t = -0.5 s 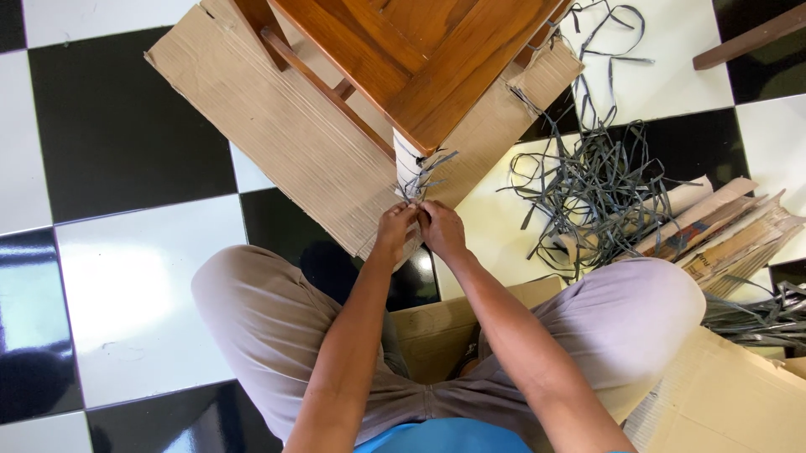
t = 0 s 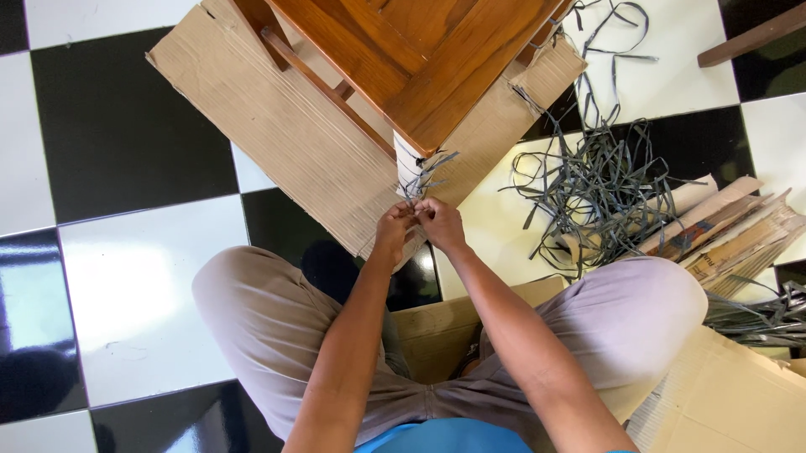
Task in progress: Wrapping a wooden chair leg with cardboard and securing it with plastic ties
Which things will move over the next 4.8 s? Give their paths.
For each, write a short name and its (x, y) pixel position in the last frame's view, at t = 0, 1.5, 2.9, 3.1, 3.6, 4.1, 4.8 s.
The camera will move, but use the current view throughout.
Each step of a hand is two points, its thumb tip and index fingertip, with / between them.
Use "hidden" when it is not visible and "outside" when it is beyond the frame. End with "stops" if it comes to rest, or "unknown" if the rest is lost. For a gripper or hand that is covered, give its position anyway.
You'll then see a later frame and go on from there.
left hand: (415, 217)/(414, 204) (396, 208)/(395, 207) (420, 220)/(423, 214) (421, 221)/(420, 219) (414, 206)/(414, 210) stops
right hand: (419, 214)/(414, 210) (447, 204)/(448, 204) (421, 208)/(421, 204) stops

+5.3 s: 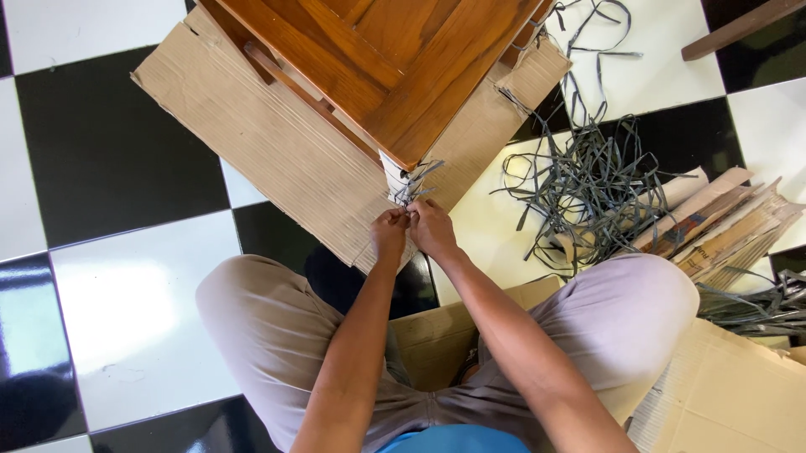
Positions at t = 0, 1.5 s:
right hand: (414, 216)/(408, 212) (414, 225)/(418, 225)

